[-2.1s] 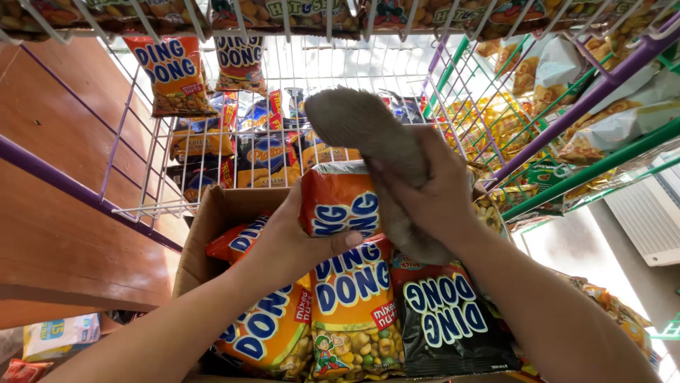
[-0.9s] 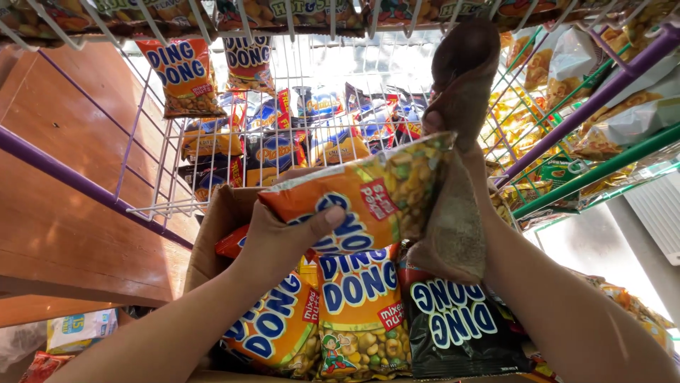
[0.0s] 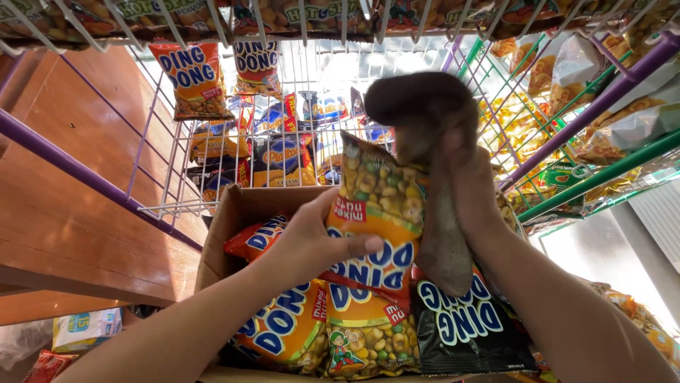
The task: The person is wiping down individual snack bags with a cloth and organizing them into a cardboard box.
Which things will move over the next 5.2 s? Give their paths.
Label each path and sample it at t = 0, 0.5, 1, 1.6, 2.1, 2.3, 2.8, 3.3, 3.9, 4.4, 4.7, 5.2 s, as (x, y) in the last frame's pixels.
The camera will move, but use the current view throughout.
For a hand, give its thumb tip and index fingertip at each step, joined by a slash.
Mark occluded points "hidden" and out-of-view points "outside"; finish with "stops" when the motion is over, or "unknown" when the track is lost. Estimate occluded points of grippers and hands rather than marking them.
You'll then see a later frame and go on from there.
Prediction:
grey-brown cloth: (436, 160) (400, 192) (431, 163) (463, 133) (414, 188) (418, 172) (391, 198) (421, 171) (394, 181) (335, 214) (414, 129) (364, 177)
orange Ding Dong snack bag: (374, 218) (329, 172) (344, 184) (355, 191) (364, 210) (366, 210) (345, 213) (350, 207) (350, 212) (338, 188) (332, 175) (327, 187)
left hand: (377, 245)/(368, 200) (344, 202)/(322, 169) (353, 210)/(326, 178) (362, 224)/(329, 182) (371, 242)/(353, 183) (371, 240)/(354, 187) (362, 240)/(343, 181) (358, 239)/(344, 184) (355, 247)/(351, 183) (331, 221)/(324, 184) (337, 205)/(273, 129) (342, 213)/(323, 156)
right hand: (446, 133)/(428, 110) (361, 197)/(366, 177) (419, 151)/(403, 149) (445, 145)/(456, 112) (407, 180)/(408, 145) (434, 134)/(428, 102) (394, 210)/(383, 161) (432, 134)/(433, 105) (404, 155)/(406, 133) (379, 197)/(330, 166) (423, 104)/(425, 81) (366, 177)/(364, 147)

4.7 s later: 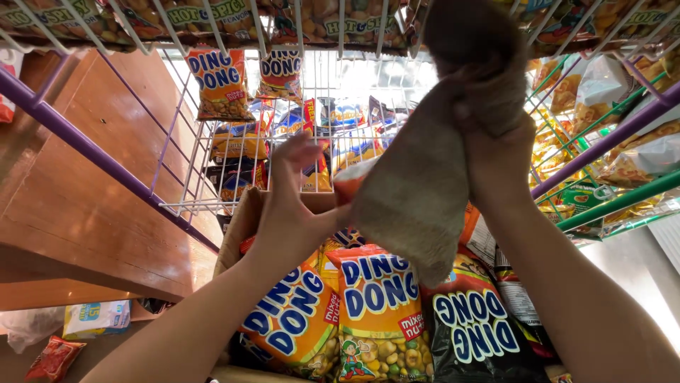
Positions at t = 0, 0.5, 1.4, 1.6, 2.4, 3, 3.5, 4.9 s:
grey-brown cloth: (441, 144) (389, 187) (397, 208) (440, 202) (384, 262) (373, 227) (352, 230) (287, 180)
orange Ding Dong snack bag: (356, 183) (351, 195) (344, 205) (371, 215) (344, 234) (200, 160) (206, 112) (182, 83)
left hand: (363, 212)/(307, 135) (363, 222)/(349, 164) (369, 225)/(351, 159) (386, 249)/(367, 172) (369, 259)/(383, 217) (238, 213)/(208, 147) (207, 131)/(202, 103) (211, 93)/(148, 62)
right hand: (452, 121)/(456, 98) (391, 188)/(391, 158) (415, 172)/(424, 146) (454, 134)/(439, 143) (384, 232)/(385, 198) (398, 176)/(396, 153) (364, 226)/(351, 189) (285, 165)/(260, 136)

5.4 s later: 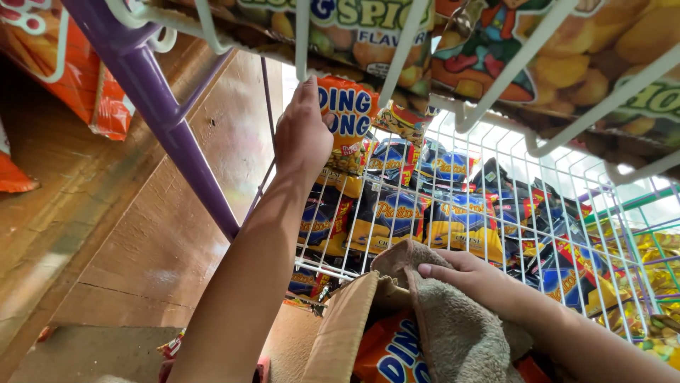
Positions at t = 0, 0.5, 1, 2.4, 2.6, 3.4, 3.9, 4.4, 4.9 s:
grey-brown cloth: (452, 319) (452, 318) (453, 319) outside outside outside outside outside outside
orange Ding Dong snack bag: (344, 122) (350, 126) (349, 126) (423, 186) stops
left hand: (315, 119)/(310, 75) (360, 172)/(353, 88) (344, 171)/(353, 89) (474, 271)/(445, 255) outside outside unknown
right hand: (424, 269)/(409, 267) (425, 268)/(412, 267) (425, 268)/(410, 266) outside outside unknown

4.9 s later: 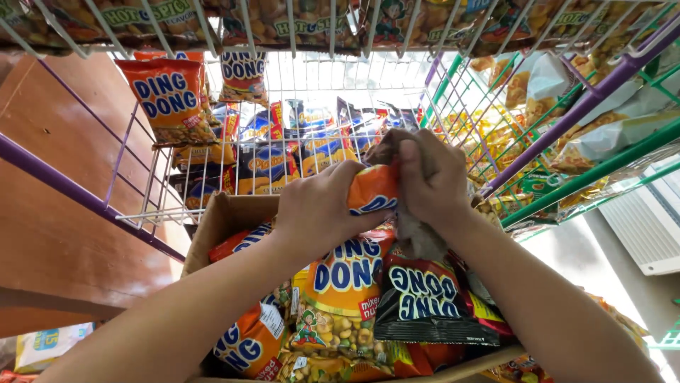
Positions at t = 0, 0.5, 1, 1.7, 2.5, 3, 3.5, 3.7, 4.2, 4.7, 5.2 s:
grey-brown cloth: (412, 197) (398, 181) (390, 187) (389, 184) (351, 189) (419, 196) (436, 171) (421, 178) (396, 189) (356, 246) (273, 250)
orange Ding Dong snack bag: (374, 191) (364, 178) (369, 192) (371, 194) (359, 214) (378, 174) (366, 162) (357, 162) (354, 169) (310, 251) (268, 307)
left hand: (389, 214)/(360, 171) (377, 203)/(341, 165) (378, 218)/(349, 174) (379, 220)/(352, 182) (374, 231)/(349, 193) (373, 200)/(341, 146) (361, 188)/(333, 142) (355, 179)/(329, 139) (352, 179)/(330, 136) (336, 294)/(299, 178) (276, 315)/(249, 275)
right hand: (406, 146)/(393, 138) (400, 151)/(389, 142) (397, 172)/(387, 152) (395, 171)/(380, 147) (365, 216)/(360, 166) (469, 128)/(426, 115) (497, 143)/(457, 114) (475, 168)/(439, 131) (374, 164)/(402, 120) (333, 252)/(335, 221) (292, 281)/(258, 233)

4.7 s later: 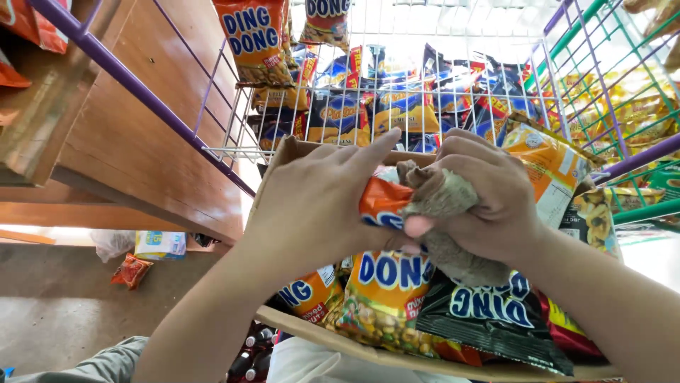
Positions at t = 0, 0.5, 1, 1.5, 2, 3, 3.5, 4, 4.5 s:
grey-brown cloth: (446, 213) (357, 200) (347, 189) (397, 219) (326, 203) (400, 209) (390, 225) (385, 198) (382, 205)
orange Ding Dong snack bag: (385, 207) (328, 252) (304, 242) (304, 234) (283, 243) (308, 237) (362, 201) (332, 222) (338, 226)
left hand: (413, 258)/(396, 125) (344, 264)/(324, 220) (313, 265)/(286, 212) (310, 265)/(275, 213) (305, 265)/(278, 214) (286, 252)/(287, 207) (369, 257)/(334, 156) (345, 249)/(319, 196) (359, 255)/(335, 193)
right hand: (418, 215)/(427, 180) (374, 236)/(342, 178) (343, 214)/(317, 162) (369, 186)/(374, 167) (346, 254)/(316, 190) (379, 189)/(364, 166) (379, 255)/(362, 224) (369, 238)/(353, 153) (383, 205)/(360, 177)

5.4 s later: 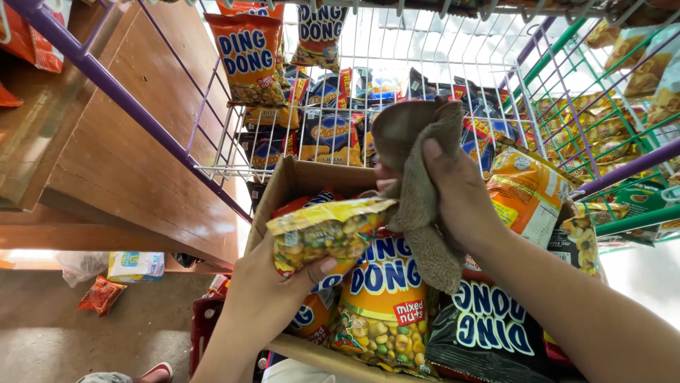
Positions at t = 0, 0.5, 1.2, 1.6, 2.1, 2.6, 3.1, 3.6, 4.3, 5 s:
grey-brown cloth: (420, 181) (405, 227) (453, 193) (430, 201) (437, 190) (481, 178) (478, 153) (414, 245) (418, 255) (380, 202)
orange Ding Dong snack bag: (327, 236) (322, 232) (385, 143) (349, 140) (336, 129) (397, 173) (388, 185) (341, 125) (321, 136) (235, 75)
left hand: (335, 262)/(308, 229) (334, 255)/(317, 208) (384, 147)/(373, 143) (321, 125)/(329, 125) (289, 114)/(332, 108) (361, 155)/(320, 84) (405, 204)/(365, 149) (314, 110)/(323, 114) (323, 171)/(289, 110) (226, 83)/(202, 61)
right hand: (431, 145)/(397, 149) (376, 221)/(367, 189) (454, 133)/(434, 146) (397, 178)/(400, 175) (405, 160)/(412, 148) (451, 184)/(465, 137) (469, 143)/(463, 109) (371, 203)/(376, 191) (367, 225)/(365, 188) (375, 228)/(363, 194)

